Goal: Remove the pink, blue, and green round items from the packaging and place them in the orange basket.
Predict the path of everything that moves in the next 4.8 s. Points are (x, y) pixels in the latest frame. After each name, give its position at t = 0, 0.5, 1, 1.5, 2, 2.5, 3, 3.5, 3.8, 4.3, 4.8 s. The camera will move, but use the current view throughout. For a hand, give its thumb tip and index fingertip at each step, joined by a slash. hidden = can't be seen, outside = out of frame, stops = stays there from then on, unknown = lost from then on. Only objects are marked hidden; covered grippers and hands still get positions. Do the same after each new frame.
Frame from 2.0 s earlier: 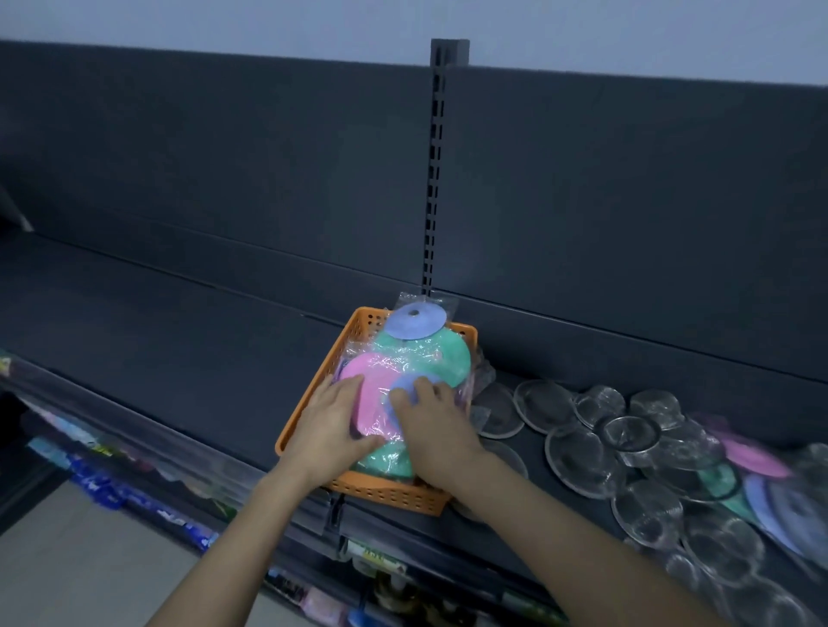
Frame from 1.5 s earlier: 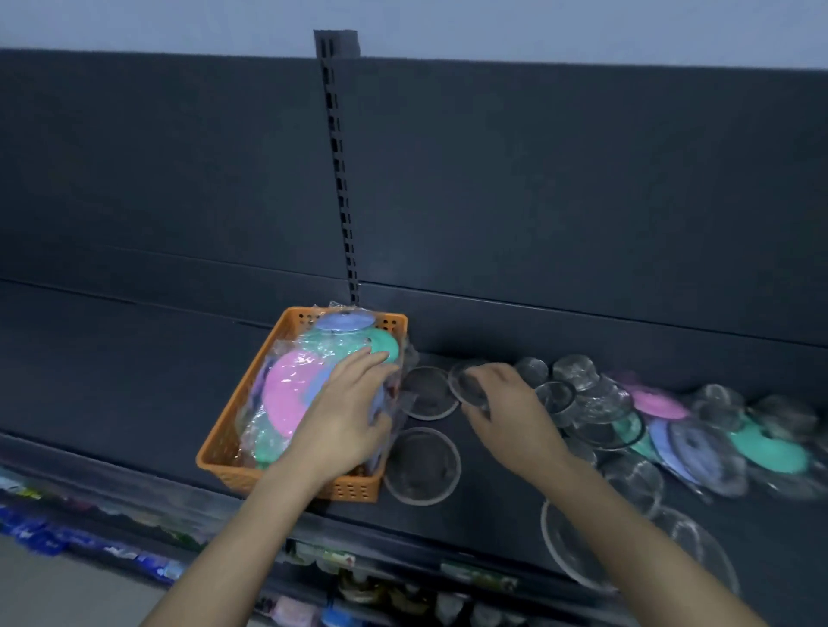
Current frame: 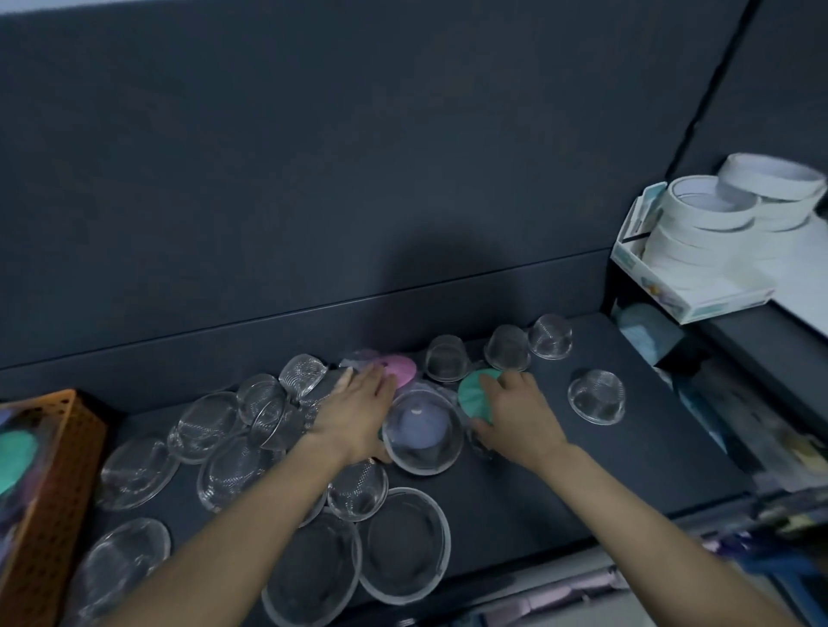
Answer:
wrapped pink disc: (395, 370) (401, 373) hidden hidden hidden hidden hidden outside outside outside outside
bunch of wrapped colored discs: (419, 421) (430, 404) (410, 403) (376, 382) (280, 345) (41, 368) outside hidden hidden hidden hidden
wrapped green disc: (480, 393) (488, 404) (505, 357) (469, 368) (400, 361) (202, 383) outside outside outside outside outside
left hand: (393, 453)/(394, 366) (392, 415)/(396, 390) (382, 387)/(384, 385) (337, 368)/(335, 381) (222, 349)/(219, 369) outside outside outside outside outside outside
right hand: (469, 413)/(483, 369) (506, 425)/(489, 391) (526, 373)/(502, 344) (492, 381)/(464, 369) (421, 367)/(396, 349) (221, 380)/(198, 374) outside outside outside outside outside

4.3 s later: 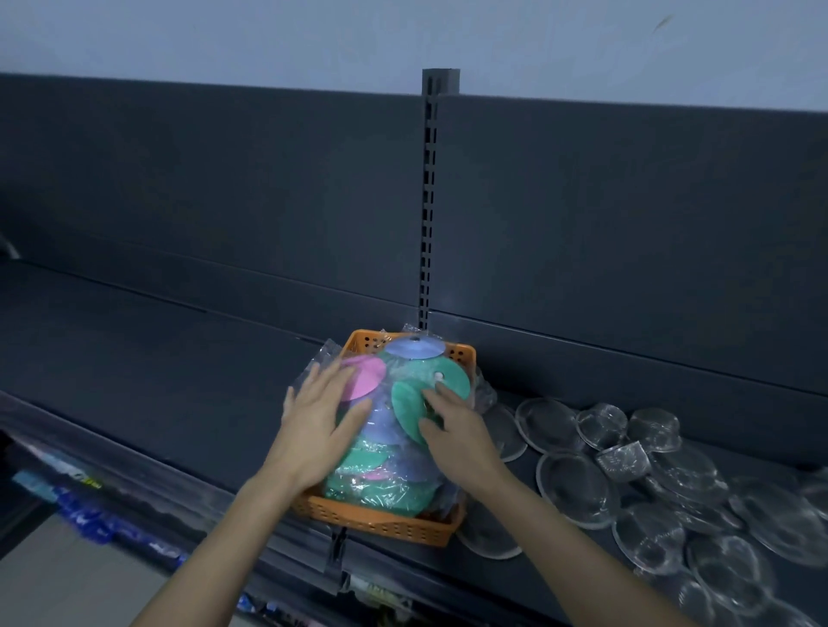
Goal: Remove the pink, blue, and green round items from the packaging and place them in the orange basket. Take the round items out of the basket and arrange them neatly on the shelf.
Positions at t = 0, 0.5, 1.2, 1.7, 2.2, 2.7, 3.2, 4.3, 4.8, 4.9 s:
orange plastic basket: (391, 437) (391, 437) (391, 437) (386, 437) (388, 419) (334, 455) (212, 501) outside outside outside
wrapped pink disc: (360, 378) (358, 384) (353, 381) (355, 380) (349, 357) (273, 404) (96, 475) outside outside outside
wrapped green disc: (417, 408) (417, 414) (425, 417) (425, 420) (427, 386) (375, 417) (229, 471) outside outside outside
wrapped blue disc: (386, 424) (386, 424) (386, 424) (376, 430) (380, 406) (325, 452) (185, 513) outside outside outside
wrapped green disc: hidden hidden (344, 451) (345, 449) (347, 434) (291, 502) (135, 587) outside outside outside
wrapped blue disc: (414, 348) (414, 348) (414, 348) (412, 346) (405, 320) (329, 341) (185, 375) outside outside outside
wrapped blue disc: hidden hidden (421, 471) (422, 471) (429, 448) (390, 486) (250, 549) outside outside outside
wrapped green disc: hidden (441, 376) (441, 376) (437, 376) (437, 350) (375, 370) (229, 412) outside outside outside
left hand: (368, 402)/(358, 362) (371, 418)/(358, 381) (322, 376)/(287, 362) (343, 388)/(323, 383) (339, 373)/(307, 360) (272, 429)/(220, 416) (88, 514)/(26, 503) outside outside outside
right hand: (427, 419)/(418, 398) (433, 418)/(424, 410) (472, 408)/(506, 382) (459, 418)/(458, 432) (456, 388)/(465, 406) (399, 405)/(411, 431) (271, 442)/(292, 468) outside outside outside

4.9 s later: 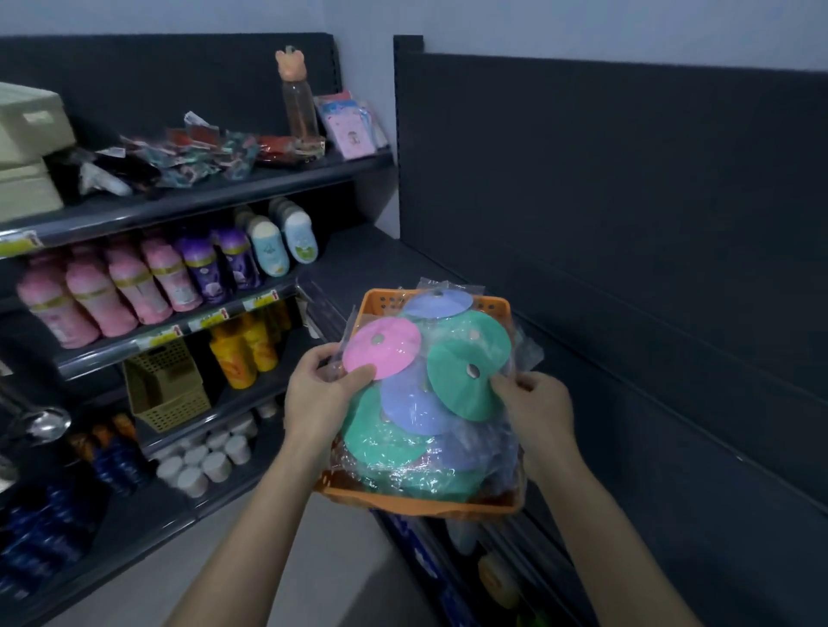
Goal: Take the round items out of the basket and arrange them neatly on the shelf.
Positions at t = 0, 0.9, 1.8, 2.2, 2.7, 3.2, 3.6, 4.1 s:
orange plastic basket: (424, 403) (426, 341) (520, 375) stops
wrapped pink disc: (382, 346) (415, 285) (512, 311) (513, 313) (485, 287) (469, 267) (444, 255) (393, 266)
wrapped green disc: (464, 379) (453, 330) (557, 364) (545, 338) (520, 336) (530, 320) (508, 237) (418, 287)
wrapped blue disc: (415, 398) (413, 323) (512, 351) (508, 349) (494, 343) (492, 294) (490, 253) hidden
wrapped green disc: (383, 430) (381, 332) (479, 355) (472, 351) stops
wrapped blue disc: (437, 304) (479, 281) (573, 317) stops
wrapped blue disc: (466, 445) (434, 380) (531, 416) (546, 421) (566, 427) stops
wrapped green disc: (475, 336) (487, 315) (588, 351) stops
left hand: (378, 367)/(351, 345) (398, 295)/(394, 276) (492, 320)/(492, 297) (492, 296)/(486, 295) (471, 278)/(478, 278) (459, 262)/(459, 257) (434, 251)/(433, 246) (386, 257)/(389, 255)
right hand: (489, 375)/(513, 401) (476, 341)/(482, 363) (583, 380)/(580, 400) (525, 324)/(575, 323) (491, 326)/(524, 336) (510, 322)/(549, 302) (480, 256)/(507, 229) (407, 311)/(415, 285)

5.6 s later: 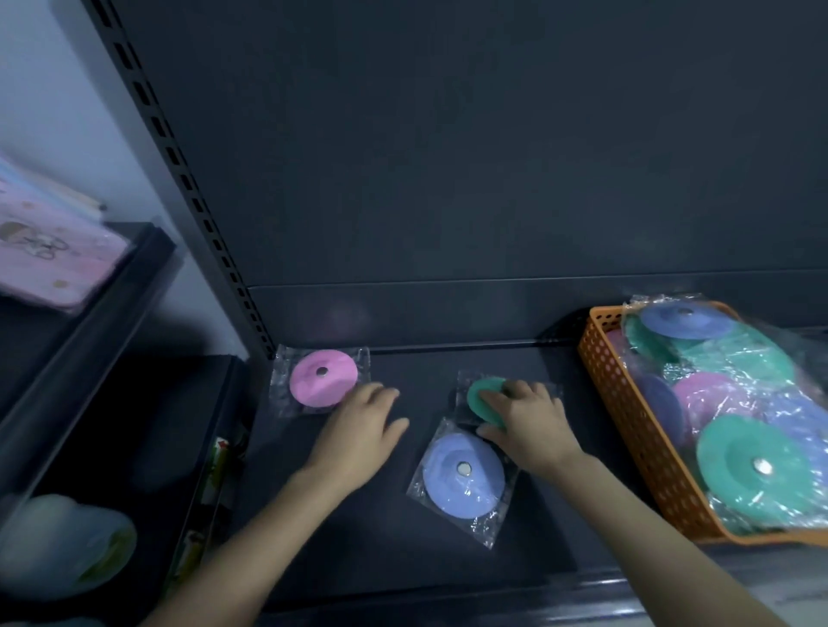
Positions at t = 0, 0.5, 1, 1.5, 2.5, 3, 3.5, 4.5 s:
wrapped green disc: (490, 398) (530, 385) (545, 391) (526, 383) (530, 363) stops
wrapped blue disc: (463, 474) (434, 425) (441, 396) (436, 375) (437, 368) (433, 366) stops
left hand: (405, 417)/(394, 385) (435, 450)/(436, 385) (436, 397)/(420, 373) (433, 381)/(413, 351) (355, 381)/(342, 356) (344, 389)/(338, 365) (499, 379)/(491, 348) (824, 403)/(813, 355)
right hand: (479, 423)/(481, 388) (527, 408)/(522, 378) (552, 418)/(540, 385) (527, 405)/(515, 373) (478, 395)/(469, 358) (462, 406)/(440, 374) (606, 395)/(593, 374) outside

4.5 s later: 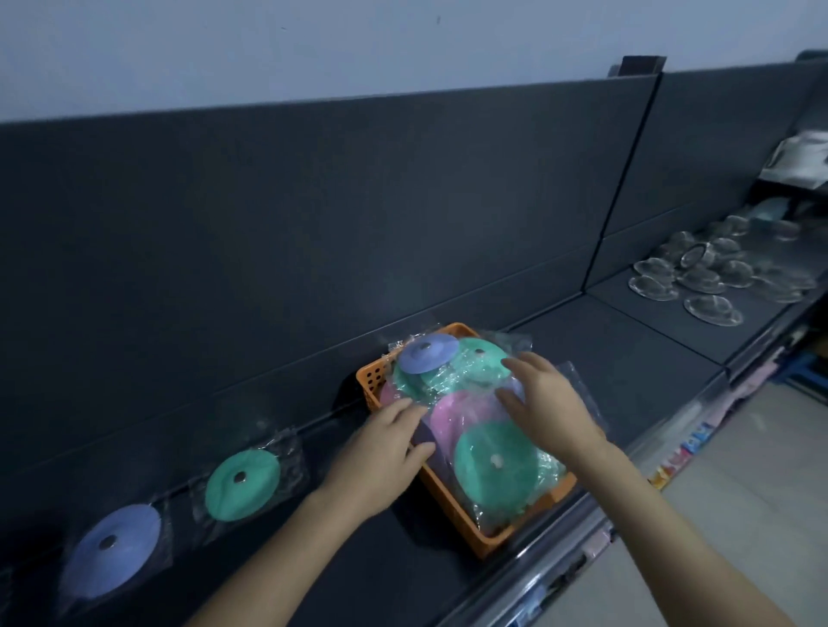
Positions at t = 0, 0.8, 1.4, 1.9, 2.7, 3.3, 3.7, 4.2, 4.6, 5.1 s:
wrapped green disc: (495, 463) (473, 450) (403, 356) (408, 349) (338, 382) (274, 411) (207, 473) (138, 591) outside outside
wrapped blue disc: (428, 353) (428, 353) (428, 353) (409, 365) (369, 390) (315, 413) (262, 471) (196, 597) outside outside
wrapped blue disc: (515, 394) (519, 408) (517, 357) (475, 366) (459, 395) (446, 321) (405, 332) (343, 450) (354, 512) (352, 537)
wrapped pink disc: (459, 418) (459, 418) (459, 418) (459, 418) (459, 418) (443, 365) (375, 393) (289, 544) outside outside
wrapped green disc: (477, 361) (477, 361) (477, 361) (479, 359) (482, 356) (486, 299) (442, 345) (363, 478) (366, 516) (357, 556)
left hand: (436, 435)/(429, 389) (491, 452)/(461, 382) (413, 355)/(417, 354) (413, 346)/(404, 346) (335, 380)/(327, 381) (259, 414)/(247, 421) (184, 484)/(173, 492) (117, 600)/(122, 583) outside outside
right hand: (498, 390)/(504, 362) (535, 423)/(558, 408) (544, 344)/(551, 355) (496, 345)/(512, 349) (470, 374)/(479, 354) (475, 302)/(480, 289) (423, 334)/(429, 331) (341, 465)/(336, 455) (346, 501)/(351, 489) (308, 564)/(351, 528)

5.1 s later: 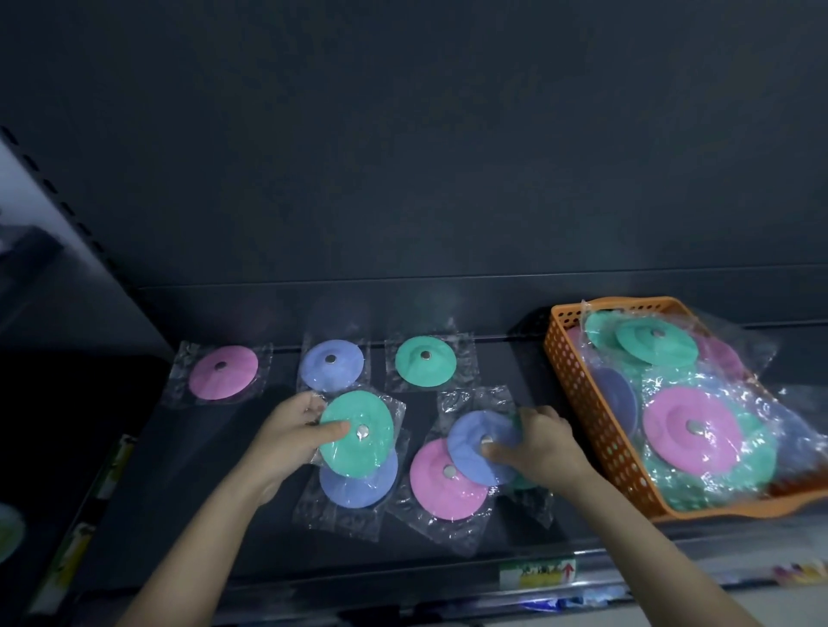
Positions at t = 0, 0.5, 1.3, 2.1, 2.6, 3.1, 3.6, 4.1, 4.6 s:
wrapped green disc: (356, 433) (373, 412) (413, 383) stops
wrapped blue disc: (358, 477) (358, 477) (364, 468) (322, 409) (334, 404) (331, 408) (321, 403) (319, 399) (328, 401)
wrapped blue disc: (485, 447) (504, 428) (513, 401) (455, 416) (445, 416) (463, 396) (365, 443) (344, 449) (331, 453)
left hand: (348, 426)/(337, 419) (353, 410)/(357, 377) (385, 437)/(349, 417) (299, 402)/(304, 387) (325, 387)/(323, 360) (308, 437)/(313, 374) (293, 425)/(294, 379) (293, 409)/(288, 409) (276, 420)/(267, 400)
right hand: (478, 445)/(510, 437) (513, 417)/(530, 401) (533, 390)/(540, 382) (472, 401)/(474, 398) (461, 390)/(453, 387) (478, 368)/(464, 363) (365, 403)/(348, 402) (336, 400)/(324, 386) (412, 426)/(409, 411)

